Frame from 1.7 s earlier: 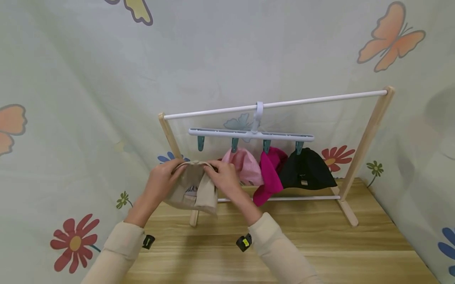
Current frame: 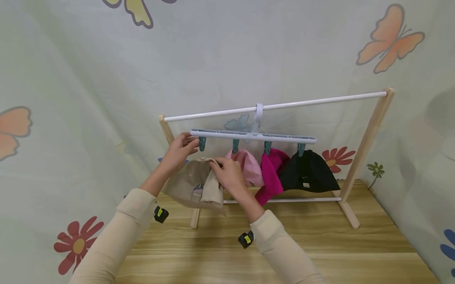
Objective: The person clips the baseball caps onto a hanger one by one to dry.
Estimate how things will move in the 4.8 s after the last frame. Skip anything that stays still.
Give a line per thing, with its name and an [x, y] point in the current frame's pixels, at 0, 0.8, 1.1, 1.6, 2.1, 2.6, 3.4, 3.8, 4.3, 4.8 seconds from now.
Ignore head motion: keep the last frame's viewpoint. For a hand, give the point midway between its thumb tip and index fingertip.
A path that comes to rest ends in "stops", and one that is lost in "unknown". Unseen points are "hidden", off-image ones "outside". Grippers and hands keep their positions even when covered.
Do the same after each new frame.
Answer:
beige cap: [195, 185] [197, 186] [197, 186] [200, 185] [200, 184] [200, 185] [201, 189] stops
left hand: [202, 137] [207, 140] [206, 140] [206, 141] [208, 142] [208, 144] [207, 146] [207, 148] [208, 150] [209, 152]

